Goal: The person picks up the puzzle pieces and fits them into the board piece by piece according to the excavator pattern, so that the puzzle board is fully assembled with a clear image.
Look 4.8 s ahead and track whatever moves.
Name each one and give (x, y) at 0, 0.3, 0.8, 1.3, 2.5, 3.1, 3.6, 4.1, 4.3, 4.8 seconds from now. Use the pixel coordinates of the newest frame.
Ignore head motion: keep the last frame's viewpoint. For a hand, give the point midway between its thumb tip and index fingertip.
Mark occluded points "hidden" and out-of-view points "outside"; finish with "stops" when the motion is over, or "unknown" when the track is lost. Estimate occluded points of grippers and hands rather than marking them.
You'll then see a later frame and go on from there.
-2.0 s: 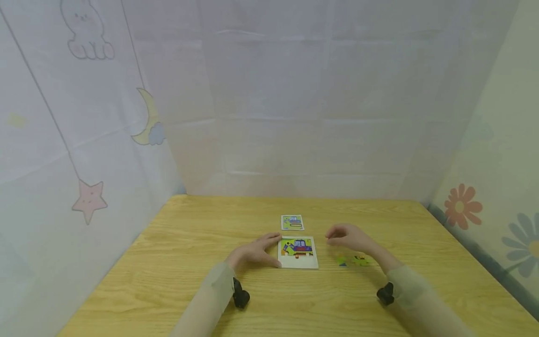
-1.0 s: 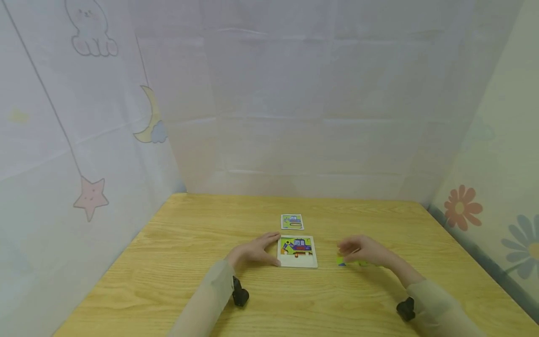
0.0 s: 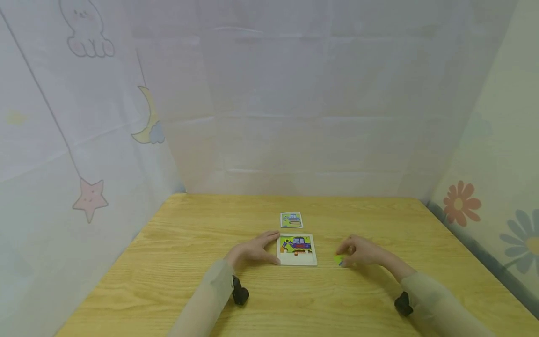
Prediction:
green and blue corner puzzle piece: (341, 259) (340, 259) (341, 259) (339, 257) (328, 246) (311, 245) (298, 248) (291, 251) (289, 252) (288, 256)
right hand: (332, 259) (332, 260) (334, 260) (334, 257) (324, 242) (307, 241) (294, 246) (286, 248) (285, 249) (283, 253)

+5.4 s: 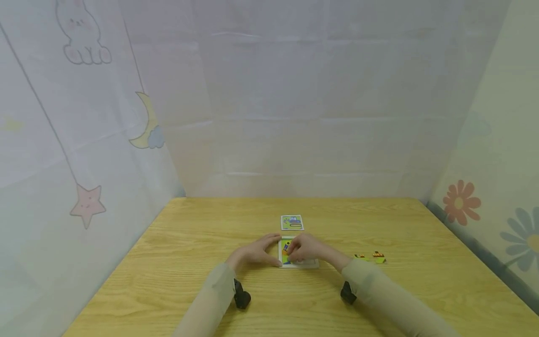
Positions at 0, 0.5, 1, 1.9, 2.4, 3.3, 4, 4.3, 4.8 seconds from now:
right hand: (282, 258) (281, 258) (285, 251) (316, 239) (331, 243) (350, 248) (352, 257) stops

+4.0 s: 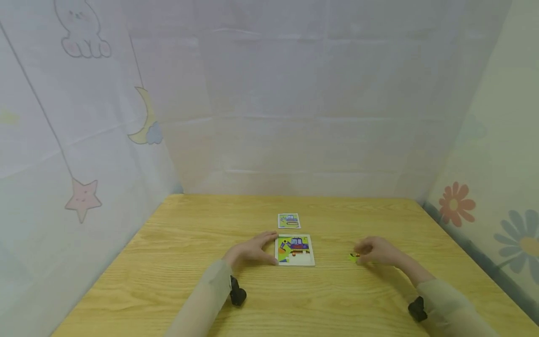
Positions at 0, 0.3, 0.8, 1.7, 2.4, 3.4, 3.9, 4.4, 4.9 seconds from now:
green edge puzzle piece with dark red mark: (356, 256) (355, 257) (354, 257) (344, 248) (326, 247) (303, 250) (295, 252) (293, 256) (293, 257)
right hand: (348, 256) (349, 258) (351, 259) (341, 245) (323, 243) (299, 246) (291, 248) (289, 252) (288, 254)

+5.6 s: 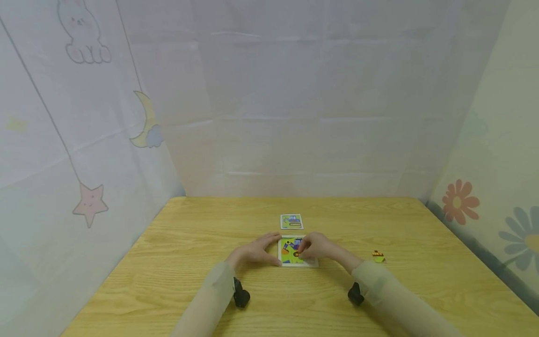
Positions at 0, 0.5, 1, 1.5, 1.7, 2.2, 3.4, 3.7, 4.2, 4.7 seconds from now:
right hand: (293, 256) (294, 257) (294, 256) (303, 249) (308, 244) (322, 239) (364, 245) (368, 249) (372, 257) (374, 260)

